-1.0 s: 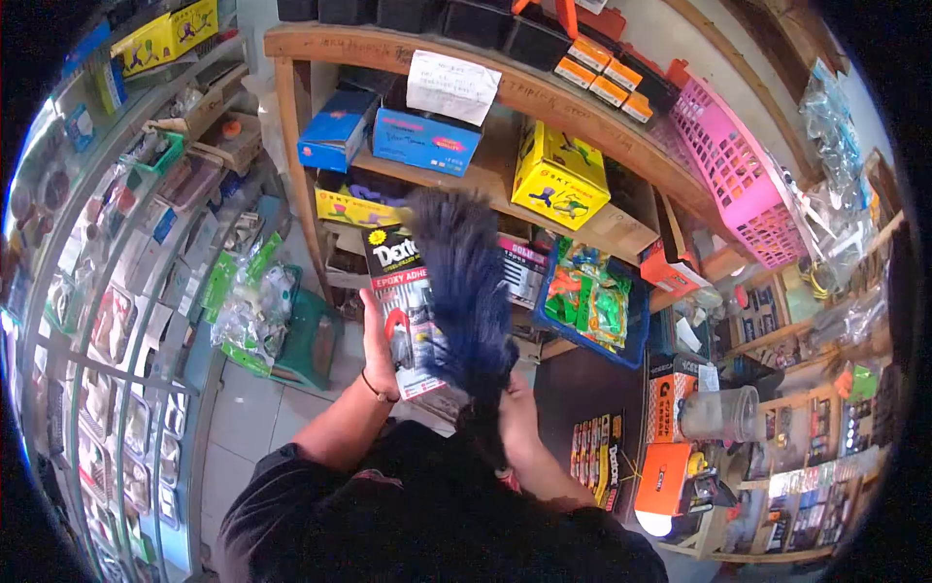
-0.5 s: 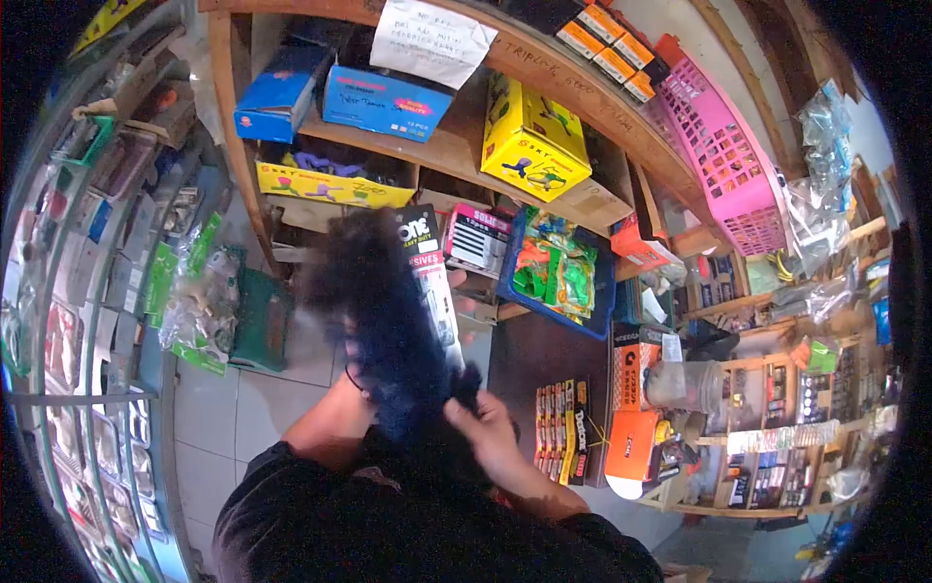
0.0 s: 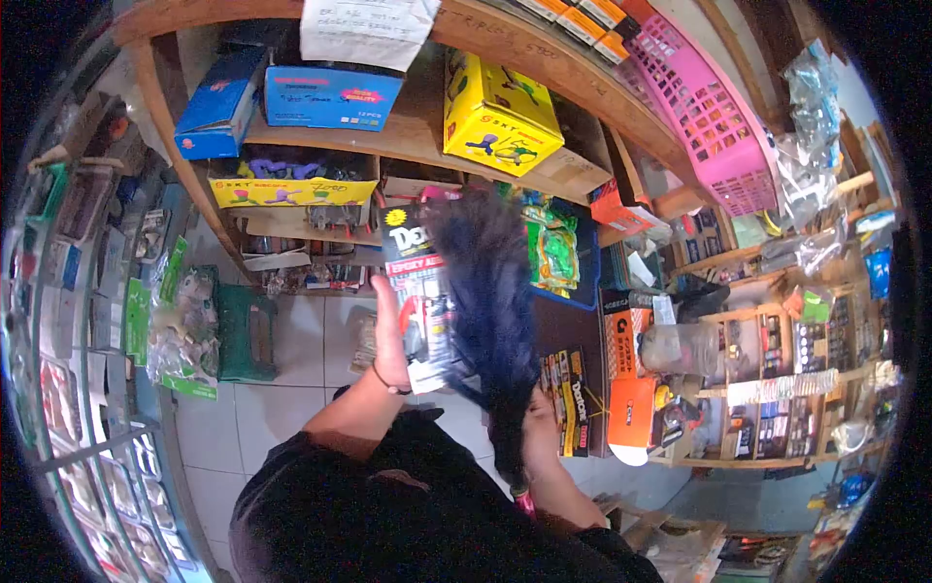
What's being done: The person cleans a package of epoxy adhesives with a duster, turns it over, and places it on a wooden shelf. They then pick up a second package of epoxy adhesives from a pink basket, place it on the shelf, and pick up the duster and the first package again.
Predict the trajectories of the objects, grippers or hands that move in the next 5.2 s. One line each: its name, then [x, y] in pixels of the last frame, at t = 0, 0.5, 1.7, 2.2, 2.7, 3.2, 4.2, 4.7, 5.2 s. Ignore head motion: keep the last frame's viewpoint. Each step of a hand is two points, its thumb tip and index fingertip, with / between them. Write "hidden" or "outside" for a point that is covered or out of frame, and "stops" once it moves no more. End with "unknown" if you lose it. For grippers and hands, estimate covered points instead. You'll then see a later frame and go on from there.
dark blue-black feather duster: [491, 318] [454, 325] [510, 370] [523, 362] [554, 326] [480, 389] [550, 365] [552, 388] [587, 342]
Dextone epoxy adhesive package: [424, 299] [450, 314] [562, 348] [554, 355] [544, 363] [546, 352] [574, 361] [578, 356] [566, 362]
left hand: [364, 279]/[438, 266] [396, 285]/[470, 267] [543, 354]/[567, 307] [533, 362]/[569, 312] [507, 365]/[564, 316] [531, 362]/[553, 303] [556, 359]/[584, 310] [562, 358]/[589, 322] [557, 353]/[584, 307]
right hand: [502, 395]/[494, 382] [511, 394]/[496, 384] [565, 394]/[544, 390] [562, 409]/[542, 399] [571, 385]/[559, 376] [545, 412]/[533, 402] [586, 402]/[569, 384] [584, 429]/[568, 404] [601, 396]/[573, 389]

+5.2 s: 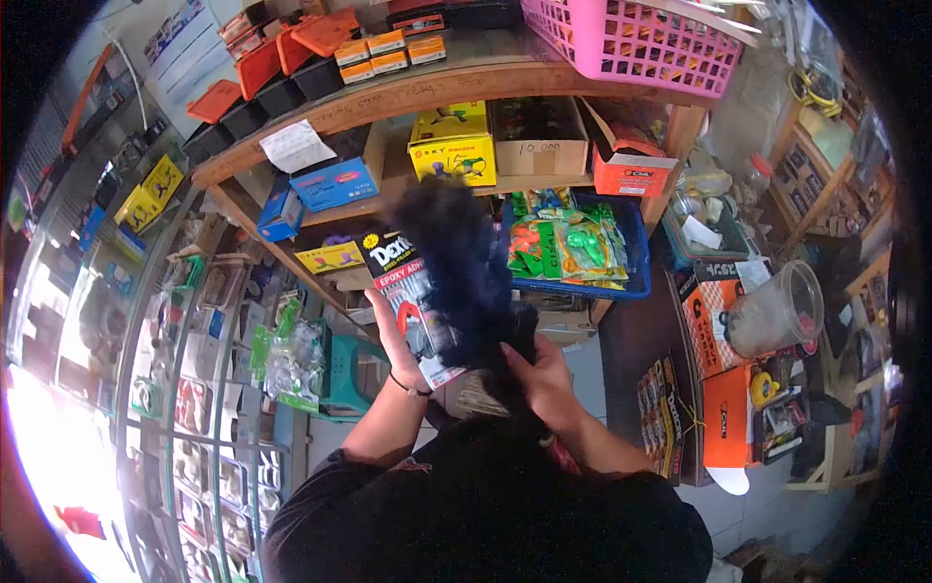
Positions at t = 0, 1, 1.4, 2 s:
dark blue-black feather duster: [463, 289] [420, 313] [369, 347] [294, 417]
Dextone epoxy adhesive package: [418, 303] [376, 321] [384, 318] [269, 412]
left hand: [371, 285]/[437, 254] [330, 311]/[394, 273] [336, 317]/[406, 290] [235, 404]/[273, 381]
right hand: [500, 349]/[489, 349] [460, 379]/[459, 369] [433, 399]/[432, 389] [333, 462]/[338, 454]

